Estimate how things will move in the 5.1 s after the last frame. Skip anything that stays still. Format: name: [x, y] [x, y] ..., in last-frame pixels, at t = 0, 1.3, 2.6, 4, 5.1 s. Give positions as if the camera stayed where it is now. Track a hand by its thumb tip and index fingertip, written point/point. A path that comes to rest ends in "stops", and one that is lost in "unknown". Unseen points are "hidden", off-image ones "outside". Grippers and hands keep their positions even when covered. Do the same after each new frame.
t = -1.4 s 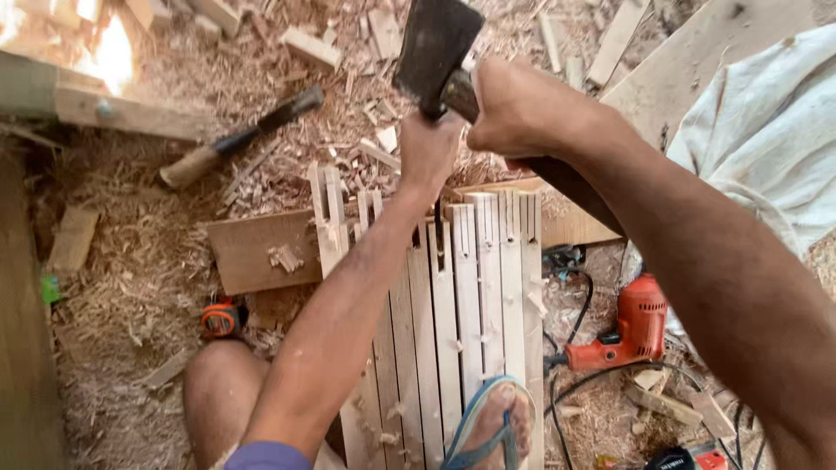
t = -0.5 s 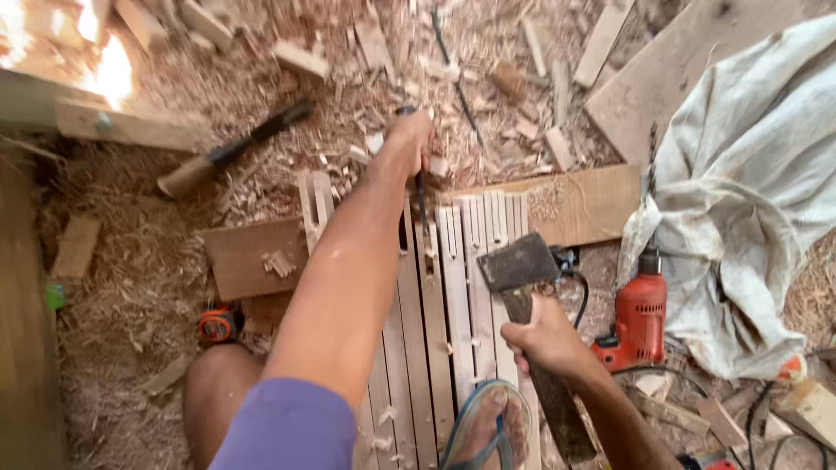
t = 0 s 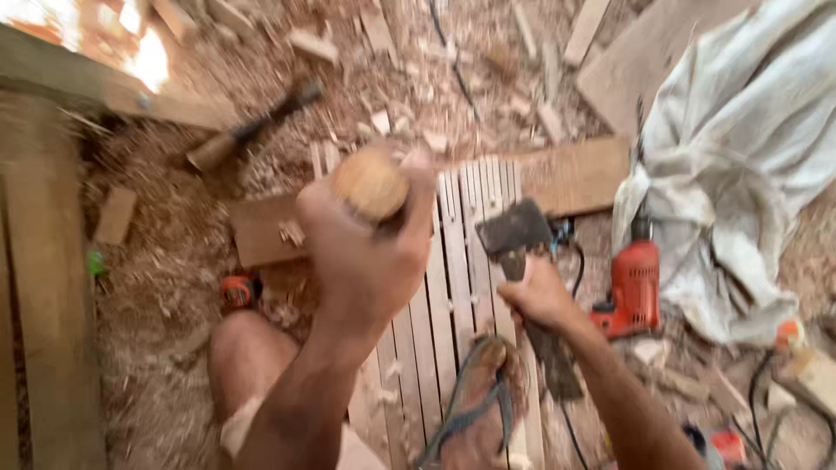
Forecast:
hatchet with dark head and wooden handle: [520, 272] [544, 255] [484, 208] [451, 80] [454, 69]
narrow chisel with round wooden handle: [379, 209] [416, 186] [429, 210] [430, 148] [429, 140]
left hand: [412, 148]/[411, 182] [452, 146]/[445, 181] [474, 180]/[477, 168] [458, 109]/[460, 121] [446, 91]/[446, 98]
right hand: [501, 291]/[511, 298] [516, 266]/[526, 271] [479, 221]/[501, 217] [479, 116]/[477, 110] [477, 111]/[480, 91]

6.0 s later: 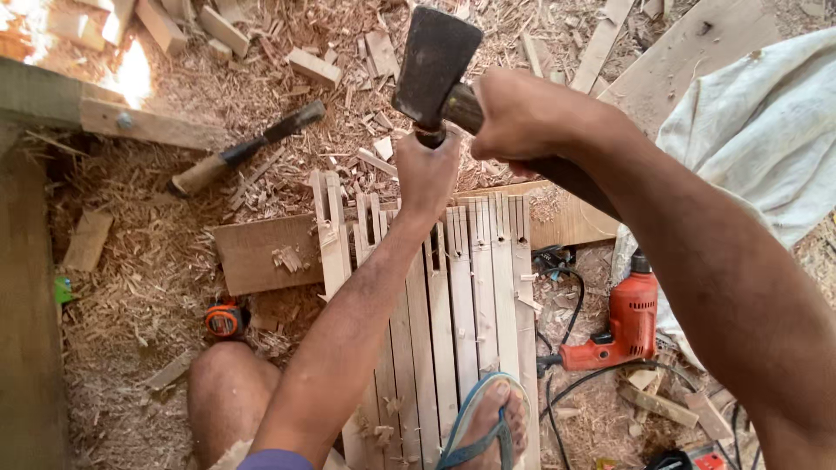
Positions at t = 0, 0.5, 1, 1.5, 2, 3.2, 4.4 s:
hatchet with dark head and wooden handle: [468, 110] [473, 119] [467, 121] [542, 328] [530, 341] [795, 410] [504, 255]
narrow chisel with round wooden handle: [431, 170] [429, 175] [425, 178] [422, 179] [379, 176] [405, 231] [447, 242]
left hand: [459, 130]/[454, 145] [451, 129]/[454, 143] [447, 128]/[446, 139] [430, 138]/[430, 141] [413, 122]/[409, 146] [435, 186]/[431, 208] [487, 206]/[483, 207]
right hand: [487, 149]/[494, 137] [490, 162]/[492, 144] [493, 159]/[490, 147] [529, 343]/[536, 345] [515, 358]/[518, 358] [667, 368]/[690, 383] [494, 280]/[513, 272]

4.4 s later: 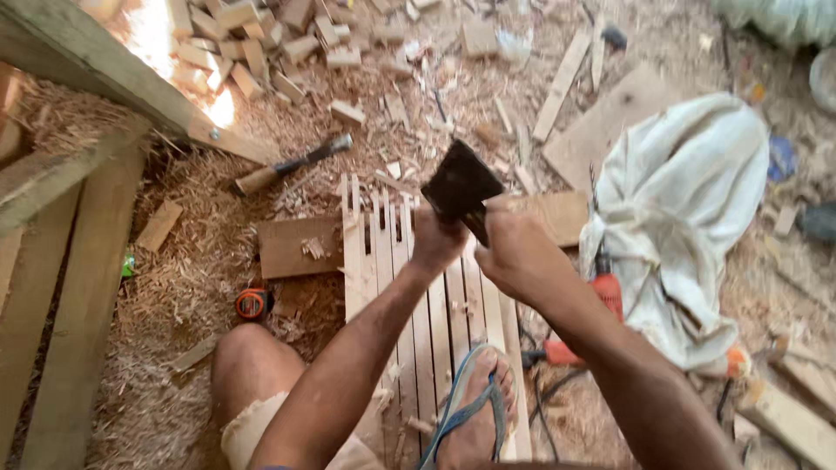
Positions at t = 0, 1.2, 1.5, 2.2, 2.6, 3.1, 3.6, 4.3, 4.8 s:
hatchet with dark head and wooden handle: [481, 222] [481, 244] [529, 281] [470, 268] [523, 297] [536, 298] [523, 303] [550, 330] [516, 315]
narrow chisel with round wooden handle: [441, 232] [428, 202] [439, 225] [432, 269] [440, 249] [432, 259] [436, 223] [439, 283] [438, 281]
left hand: [470, 204]/[468, 206] [449, 156]/[450, 171] [467, 211]/[452, 225] [459, 252]/[462, 247] [469, 232]/[454, 245] [465, 253]/[459, 257] [466, 207]/[458, 224] [465, 274]/[449, 280] [468, 257]/[448, 265]
right hand: [474, 240]/[488, 237] [475, 263]/[489, 244] [510, 288]/[522, 287] [474, 269]/[484, 264] [505, 309]/[519, 307] [482, 290]/[491, 270] [507, 314]/[518, 313] [501, 321]/[514, 301] [503, 327]/[509, 321]

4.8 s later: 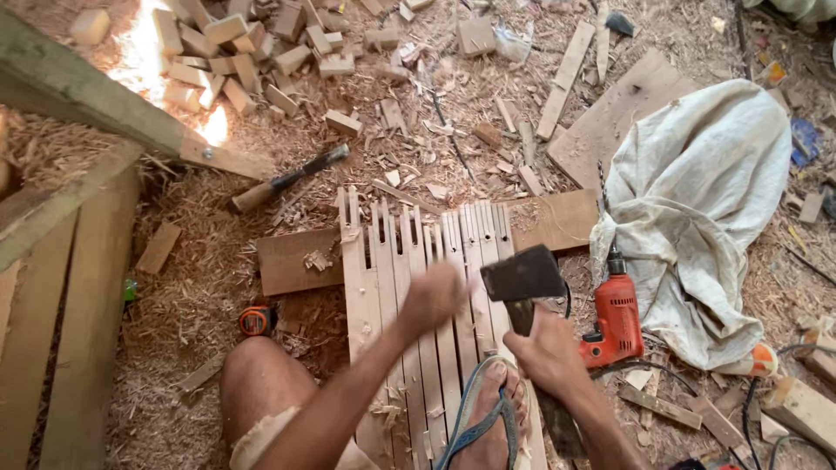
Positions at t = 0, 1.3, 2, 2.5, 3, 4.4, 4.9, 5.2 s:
hatchet with dark head and wooden handle: [524, 320] [501, 347] [504, 350] [722, 19] [739, 46] [507, 130] [495, 135] [658, 21]
narrow chisel with round wooden handle: [441, 287] [387, 200] [455, 177] [474, 159] [473, 153] [453, 160] stops
left hand: [472, 262]/[451, 271] [403, 166]/[403, 183] [481, 152]/[478, 169] [497, 139]/[496, 147] [496, 124]/[495, 140] [487, 128]/[483, 145] [487, 132]/[487, 147] [489, 133]/[489, 139]
right hand: [511, 332]/[517, 326] [487, 360]/[496, 374] [494, 366]/[502, 371] [605, 80]/[610, 104] [644, 33]/[656, 56] [518, 154]/[533, 142] [511, 150]/[511, 138] [596, 28]/[619, 36]

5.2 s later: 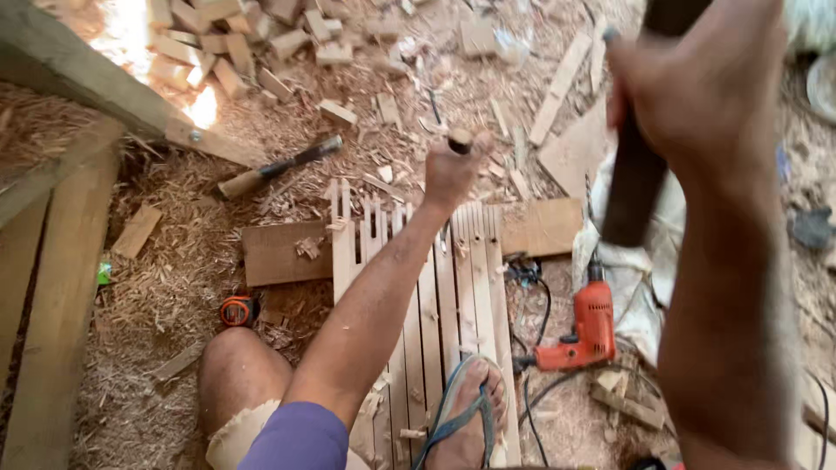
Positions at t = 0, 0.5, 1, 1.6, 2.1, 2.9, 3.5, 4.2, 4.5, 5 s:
hatchet with dark head and wooden handle: [666, 52] [521, 222] [497, 321] [499, 310] [687, 167] [512, 209] [529, 207] [587, 201] [478, 167] [511, 287]
narrow chisel with round wooden handle: [455, 164] [436, 176] [408, 190] [460, 185] [459, 188] [454, 203] [453, 198] [446, 172] [443, 202] [440, 176]
left hand: [486, 138]/[485, 143] [454, 132]/[455, 141] [431, 160]/[431, 178] [486, 159]/[478, 178] [490, 168]/[482, 183] [489, 172]/[488, 180] [488, 178]/[476, 188] [465, 122]/[466, 145] [471, 164]/[471, 170] [456, 131]/[457, 148]
right hand: [607, 52]/[628, 61] [503, 244]/[512, 234] [484, 340]/[491, 338] [486, 326]/[495, 322] [546, 206]/[550, 203] [502, 230]/[523, 200] [518, 230]/[535, 230] [555, 221]/[572, 197] [489, 191]/[494, 169] [498, 307]/[503, 305]

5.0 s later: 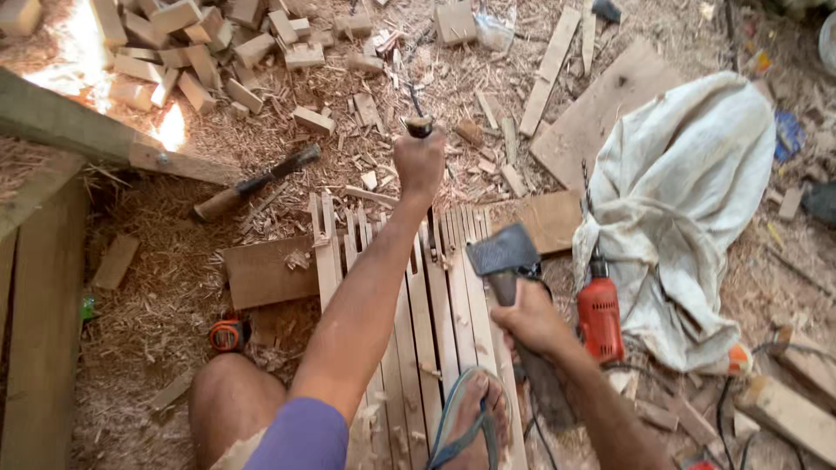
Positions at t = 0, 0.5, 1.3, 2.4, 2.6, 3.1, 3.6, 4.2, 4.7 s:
hatchet with dark head and wooden handle: [507, 292] [496, 311] [494, 309] [504, 214] outside [692, 129] [543, 158] [563, 148] [515, 194]
narrow chisel with round wooden handle: [426, 180] [391, 223] [428, 203] [443, 197] [459, 171] [447, 169] [443, 166] [450, 173] [452, 193]
left hand: [439, 132]/[442, 150] [411, 189]/[411, 212] [458, 170]/[452, 192] [475, 158]/[475, 165] [484, 148]/[479, 162] [470, 136]/[473, 148] [469, 140]/[469, 148] [473, 148]/[470, 162] [476, 168]/[473, 175]
right hand: [494, 314]/[499, 312] [481, 328]/[491, 330] [479, 328]/[487, 334] [510, 239]/[522, 206] [683, 164]/[691, 199] [610, 186]/[617, 200] [532, 197]/[551, 190] [541, 198]/[564, 183] [510, 220]/[525, 195]

